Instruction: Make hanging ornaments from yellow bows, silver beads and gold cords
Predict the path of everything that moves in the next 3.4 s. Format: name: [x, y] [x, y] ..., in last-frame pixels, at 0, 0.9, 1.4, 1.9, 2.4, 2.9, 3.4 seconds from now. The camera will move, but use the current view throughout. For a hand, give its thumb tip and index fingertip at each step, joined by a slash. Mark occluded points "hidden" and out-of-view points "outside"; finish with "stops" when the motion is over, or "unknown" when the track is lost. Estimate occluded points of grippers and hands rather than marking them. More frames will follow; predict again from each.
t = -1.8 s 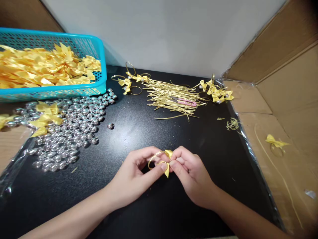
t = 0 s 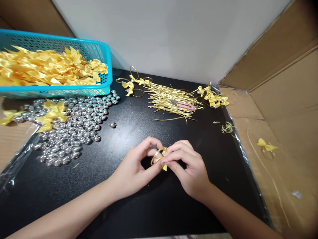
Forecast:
yellow bow with gold ring: [163, 157] [150, 136] [150, 136] [151, 136] [161, 152] [164, 158] [165, 156]
long gold cord: hidden [153, 180] [155, 185] [152, 185] [164, 181] [168, 180] [169, 179]
left hand: [165, 161]/[162, 154] [151, 140]/[154, 138] [151, 139]/[153, 135] [151, 139]/[154, 134] [159, 154]/[166, 145] [160, 159]/[170, 152] [168, 158]/[164, 161]
right hand: [166, 159]/[163, 165] [166, 224]/[173, 223] outside outside [169, 153]/[172, 149] [167, 152]/[169, 155] [167, 154]/[168, 156]

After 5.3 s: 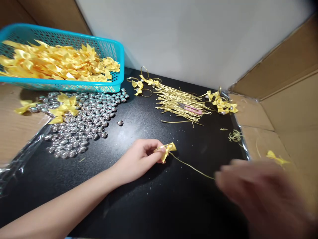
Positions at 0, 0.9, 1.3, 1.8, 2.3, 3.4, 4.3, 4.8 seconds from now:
yellow bow with gold ring: [167, 150] [169, 152] [172, 152] [168, 146] [158, 135] [172, 154] [178, 166] [176, 154]
long gold cord: [191, 167] [181, 177] [181, 180] [176, 171] [172, 157] [173, 169] [177, 158] [176, 167]
left hand: [167, 150]/[164, 162] [169, 155]/[169, 163] [171, 159]/[174, 165] [169, 148]/[166, 157] [158, 137]/[157, 146] [171, 155]/[170, 166] [173, 165]/[172, 176] [171, 152]/[170, 160]
right hand: [215, 171]/[207, 169] [170, 155]/[172, 158] [170, 156]/[182, 159] [176, 166]/[183, 159] [185, 182]/[180, 166] [174, 162]/[174, 168] [185, 149]/[183, 150] [179, 144]/[180, 141]

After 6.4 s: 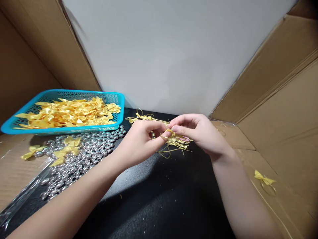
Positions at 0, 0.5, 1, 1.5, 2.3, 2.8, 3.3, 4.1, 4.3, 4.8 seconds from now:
yellow bow with gold ring: [169, 133] [170, 134] [170, 135] [171, 131] [157, 117] [147, 112] [161, 124] [166, 127] stops
long gold cord: [166, 155] [169, 156] [168, 155] [168, 153] [158, 129] [154, 137] [158, 144] [160, 144] [157, 149] [161, 152]
left hand: [171, 134]/[170, 140] [173, 134]/[171, 142] [171, 135]/[168, 142] [172, 132]/[168, 136] [156, 118]/[154, 122] [145, 112]/[143, 118] [161, 125]/[159, 128] [168, 129]/[164, 132] stops
right hand: [169, 129]/[171, 130] [171, 129]/[174, 132] [170, 131]/[174, 133] [175, 122]/[179, 122] [160, 132]/[161, 135] [167, 159]/[164, 158] [159, 137]/[159, 140] [169, 133]/[169, 141] [166, 134]/[166, 143] [166, 135]/[171, 145]

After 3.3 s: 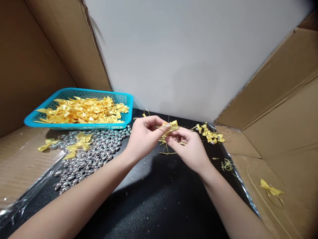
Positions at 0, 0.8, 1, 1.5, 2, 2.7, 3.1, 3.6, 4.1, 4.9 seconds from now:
yellow bow with gold ring: [170, 126] [175, 129] [176, 129] [176, 129] [175, 129] stops
long gold cord: [166, 145] [169, 144] [166, 150] [170, 153] [171, 152] [171, 147] [168, 149] hidden hidden [172, 145]
left hand: [170, 127]/[168, 130] [178, 130]/[173, 134] [178, 133]/[173, 136] [177, 131]/[173, 133] [174, 131]/[171, 134] [173, 127]/[170, 131] [174, 129]/[174, 130] [176, 132]/[173, 131] [175, 131]/[173, 131] [174, 129]/[172, 131]
right hand: [167, 138]/[167, 141] [178, 135]/[177, 142] [175, 136]/[174, 144] [174, 136]/[179, 146] [173, 135]/[173, 140] [176, 136]/[174, 140] [174, 132]/[174, 141] [174, 133]/[178, 143] [176, 134]/[179, 143] [177, 135]/[179, 142]

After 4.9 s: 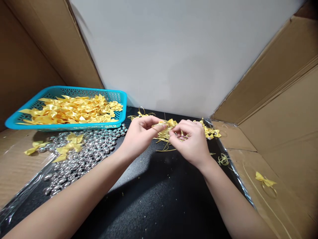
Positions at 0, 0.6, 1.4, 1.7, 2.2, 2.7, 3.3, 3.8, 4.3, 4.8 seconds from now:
yellow bow with gold ring: [168, 125] [161, 116] [159, 112] [153, 107] [143, 103] [149, 110] [152, 112] [155, 111] [162, 118] [163, 116]
long gold cord: [167, 143] [165, 139] [157, 132] [158, 129] [159, 118] [163, 121] [165, 125] [161, 129] [154, 143] [155, 138]
left hand: [168, 126]/[167, 128] [161, 117]/[159, 121] [157, 114]/[155, 118] [152, 109]/[148, 113] [144, 105]/[139, 107] [149, 113]/[147, 114] [150, 115]/[151, 115] [153, 114]/[152, 115] [162, 119]/[161, 121] [161, 118]/[161, 121]
right hand: [172, 132]/[174, 140] [173, 134]/[170, 136] [154, 141]/[155, 141] [160, 135]/[161, 138] [173, 126]/[173, 129] [180, 134]/[173, 118] [177, 135]/[179, 144] [172, 127]/[175, 133] [158, 139]/[162, 133] [156, 144]/[157, 141]

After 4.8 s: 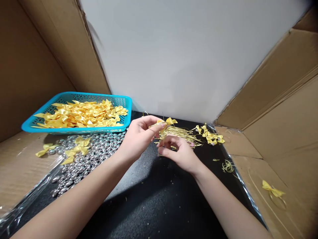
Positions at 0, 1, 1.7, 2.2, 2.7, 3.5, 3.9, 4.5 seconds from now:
yellow bow with gold ring: [168, 122] [160, 117] [160, 117] [157, 115] [156, 113] [166, 127] [167, 134] [171, 137]
long gold cord: [160, 143] [152, 145] [161, 136] [155, 142] [169, 125] [181, 130] [176, 139] [169, 151]
left hand: [166, 124]/[166, 127] [162, 119]/[156, 123] [163, 118]/[159, 122] [158, 115]/[156, 119] [157, 114]/[154, 118] [167, 128]/[165, 132] [168, 133]/[167, 136] [169, 136]/[170, 138]
right hand: [160, 149]/[162, 146] [157, 163]/[153, 159] [169, 151]/[169, 155] [158, 153]/[154, 163] [160, 151]/[176, 131] [183, 136]/[174, 129] [173, 138]/[172, 144] [172, 140]/[172, 147]

